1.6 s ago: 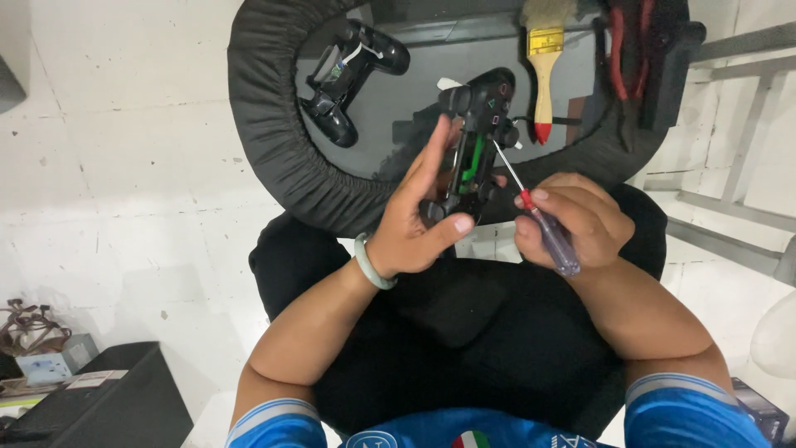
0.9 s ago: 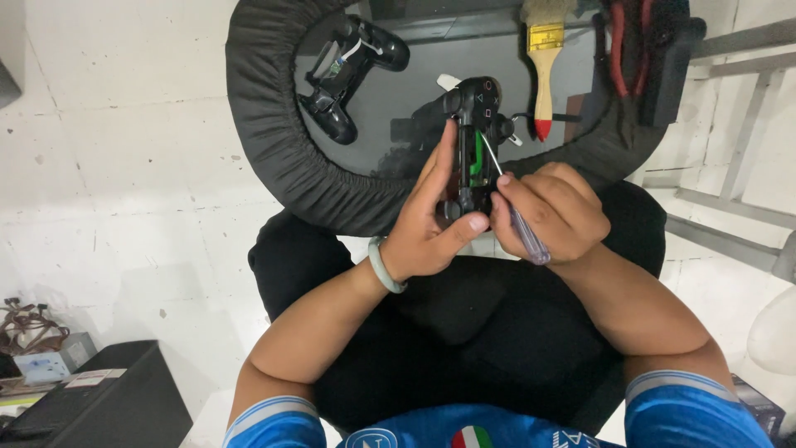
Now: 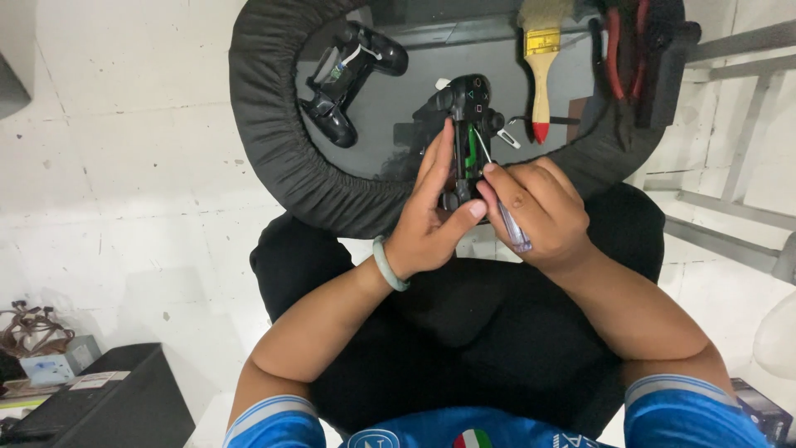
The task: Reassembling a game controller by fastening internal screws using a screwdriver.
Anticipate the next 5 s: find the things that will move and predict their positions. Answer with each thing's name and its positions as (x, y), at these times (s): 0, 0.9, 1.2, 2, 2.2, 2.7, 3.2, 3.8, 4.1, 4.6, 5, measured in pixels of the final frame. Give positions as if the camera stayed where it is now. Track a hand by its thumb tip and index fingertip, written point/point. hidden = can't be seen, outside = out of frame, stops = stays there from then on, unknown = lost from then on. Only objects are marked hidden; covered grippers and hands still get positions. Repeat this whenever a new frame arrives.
opened black game controller with green circuit board: (468, 149) (460, 154) (455, 156) (456, 160) (459, 161) (459, 165) (460, 163) (459, 163) (455, 150) (446, 126) (465, 138)
screwdriver with clear purple handle: (502, 203) (507, 200) (523, 168) (509, 202) (512, 209) (506, 218) (504, 213) (503, 215) (499, 192) (507, 132) (506, 147)
left hand: (480, 201)/(447, 125) (442, 161)/(440, 136) (452, 160)/(436, 140) (443, 163)/(434, 140) (449, 169)/(443, 144) (434, 160)/(445, 152) (439, 160)/(450, 149) (439, 159)/(450, 145) (443, 146)/(444, 127) (451, 139)/(403, 113) (459, 155)/(415, 135)
right hand: (484, 181)/(481, 170) (477, 189)/(482, 177) (500, 161)/(496, 155) (481, 197)/(484, 183) (485, 201)/(487, 188) (480, 207)/(481, 193) (478, 200)/(480, 189) (479, 207)/(479, 194) (472, 185)/(474, 169) (478, 142)/(489, 118) (470, 154)/(480, 139)

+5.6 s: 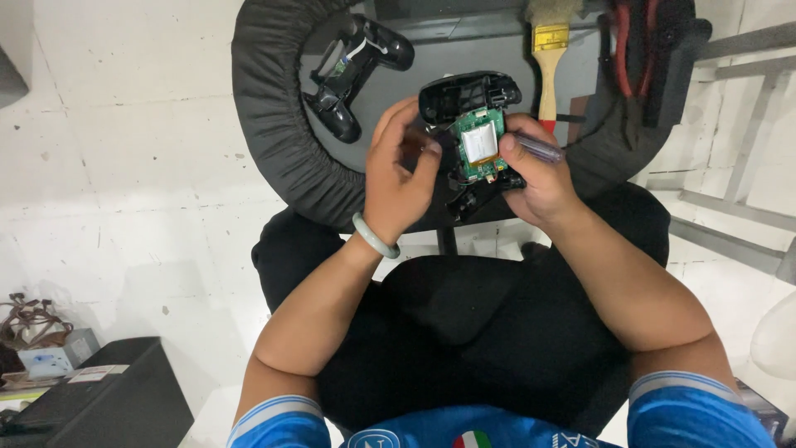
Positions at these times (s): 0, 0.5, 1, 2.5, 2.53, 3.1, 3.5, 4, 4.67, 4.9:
opened black game controller with green circuit board: (476, 143) (475, 152) (454, 137) (472, 152) (472, 153) (474, 149) (482, 119) (494, 78) (494, 86) (520, 118)
screwdriver with clear purple handle: (524, 142) (529, 143) (529, 133) (554, 133) (555, 133) (558, 125) (563, 97) (583, 53) (596, 50) (645, 60)
left hand: (430, 142)/(428, 103) (450, 151)/(448, 114) (429, 141)/(432, 110) (454, 172)/(412, 96) (453, 171)/(411, 95) (460, 180)/(406, 93) (464, 143)/(415, 56) (456, 93)/(439, 9) (452, 98)/(437, 12) (457, 133)/(460, 49)
right hand: (503, 139)/(497, 135) (504, 140)/(497, 136) (525, 161)/(503, 117) (570, 143)/(524, 116) (567, 142)/(523, 116) (560, 127)/(523, 111) (562, 93)/(533, 78) (564, 57)/(564, 29) (585, 90)/(577, 46) (710, 109)/(628, 9)

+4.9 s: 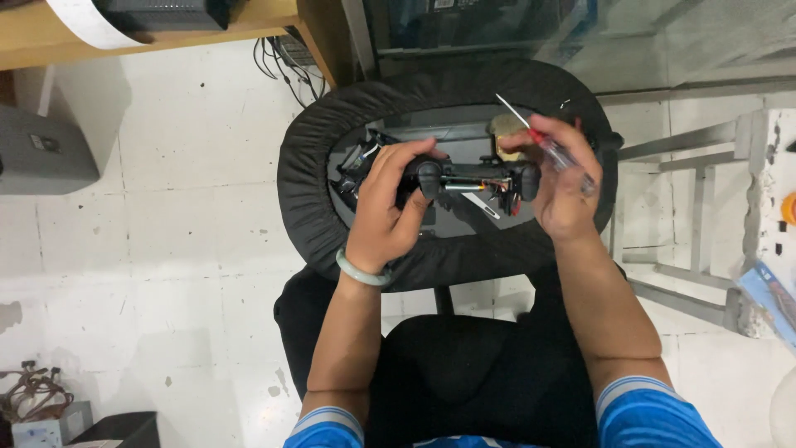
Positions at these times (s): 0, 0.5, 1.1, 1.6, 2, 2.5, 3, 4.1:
opened black game controller with green circuit board: (473, 179) (482, 187) (486, 197) (486, 207) (484, 220) (497, 236) (504, 240) (440, 202)
screwdriver with clear purple handle: (547, 146) (577, 246) (580, 255) (578, 269) (564, 279) (575, 304) (585, 306) (494, 244)
left hand: (431, 185)/(430, 139) (424, 190)/(441, 165) (421, 198)/(443, 185) (419, 198)/(445, 199) (418, 215)/(442, 206) (419, 227)/(447, 217) (426, 231)/(437, 236) (395, 205)/(390, 193)
right hand: (585, 172)/(536, 118) (561, 240)/(567, 227) (565, 258)/(569, 242) (565, 275)/(565, 255) (534, 292)/(540, 273) (547, 308)/(555, 302) (551, 314)/(563, 301) (465, 250)/(473, 237)

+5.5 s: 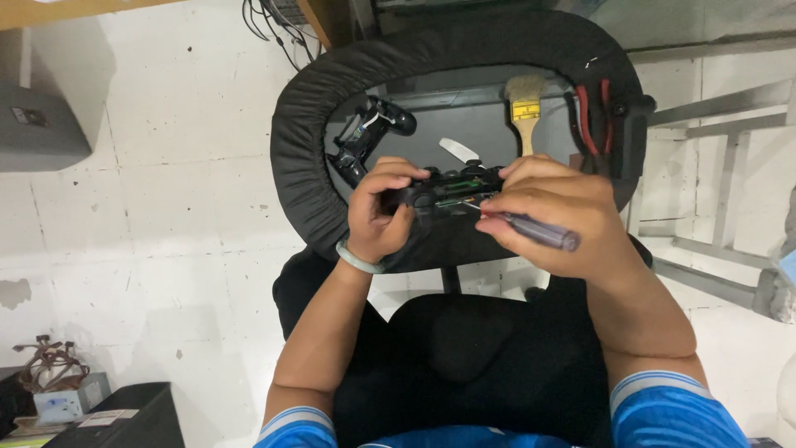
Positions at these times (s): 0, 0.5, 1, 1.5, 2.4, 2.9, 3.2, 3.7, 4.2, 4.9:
opened black game controller with green circuit board: (455, 190) (456, 203) (452, 192) (453, 190) (458, 203) (443, 197) (442, 199) (447, 194) (454, 200) (451, 224)
screwdriver with clear purple handle: (514, 221) (510, 234) (536, 226) (521, 227) (527, 262) (564, 266) (560, 259) (560, 218) (563, 233) (575, 254)
left hand: (406, 195)/(407, 184) (415, 199)/(418, 177) (398, 200)/(397, 189) (397, 199)/(397, 188) (403, 209)/(397, 195) (388, 211)/(373, 196) (388, 211)/(372, 198) (389, 201)/(386, 187) (392, 209)/(390, 192) (400, 245)/(378, 219)
right hand: (474, 227)/(483, 208) (484, 245)/(479, 231) (492, 242)/(507, 211) (473, 225)/(490, 212) (476, 279)/(506, 240) (517, 277)/(538, 242) (513, 270)/(539, 234) (516, 226)/(528, 205) (518, 235)/(527, 225) (523, 283)/(537, 242)

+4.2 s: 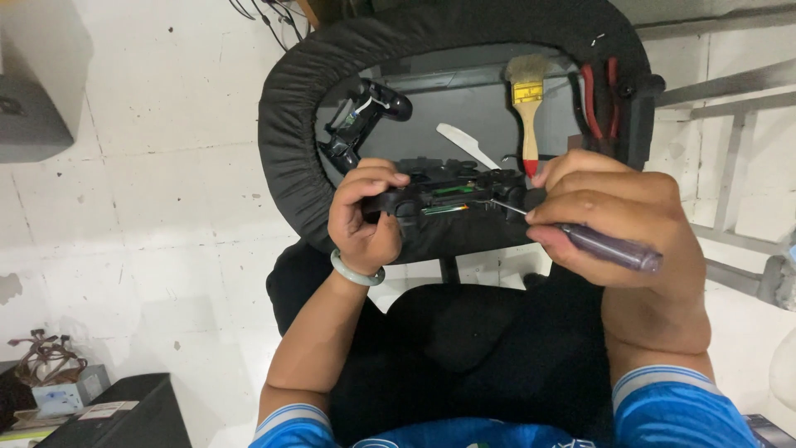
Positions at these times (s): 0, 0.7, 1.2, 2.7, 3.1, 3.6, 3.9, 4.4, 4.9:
opened black game controller with green circuit board: (453, 195) (450, 221) (416, 161) (418, 154) (424, 162) (430, 169) (433, 183) (444, 192) (449, 201)
screwdriver with clear purple handle: (570, 231) (583, 256) (600, 228) (524, 221) (521, 232) (530, 241) (538, 251) (551, 263) (558, 278)
left hand: (387, 205)/(385, 187) (397, 244)/(372, 217) (368, 169)/(350, 149) (417, 203)/(382, 139) (424, 209)/(386, 149) (423, 216)/(389, 156) (424, 234)/(388, 171) (426, 241)/(404, 174) (422, 241)/(414, 179)
right hand: (522, 234)/(532, 222) (527, 286)/(542, 242) (553, 239)/(568, 207) (511, 226)/(504, 198) (507, 232)/(497, 210) (512, 242)/(501, 217) (525, 252)/(513, 227) (532, 260)/(523, 242) (534, 276)/(524, 257)

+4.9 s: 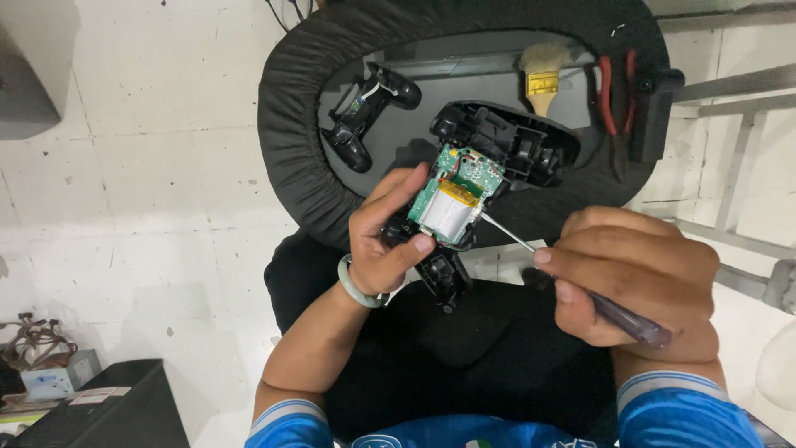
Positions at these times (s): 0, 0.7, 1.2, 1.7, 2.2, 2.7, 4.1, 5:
opened black game controller with green circuit board: (458, 197) (458, 204) (452, 198) (456, 197) (460, 198) (462, 200) (450, 170) (437, 150)
screwdriver with clear purple handle: (573, 283) (564, 283) (592, 288) (578, 285) (577, 283) (579, 283) (553, 253) (532, 228)
left hand: (428, 238)/(422, 172) (418, 243)/(429, 172) (415, 236)/(438, 167) (415, 234)/(441, 170) (418, 233)/(445, 171) (419, 233)/(446, 172) (429, 213)/(414, 149) (430, 196)/(393, 140)
right hand: (549, 280)/(537, 259) (543, 285)/(533, 256) (576, 291)/(563, 262) (560, 284)/(551, 263) (554, 282)/(550, 260) (557, 284)/(551, 261) (517, 243)/(527, 233) (499, 218)/(505, 205)

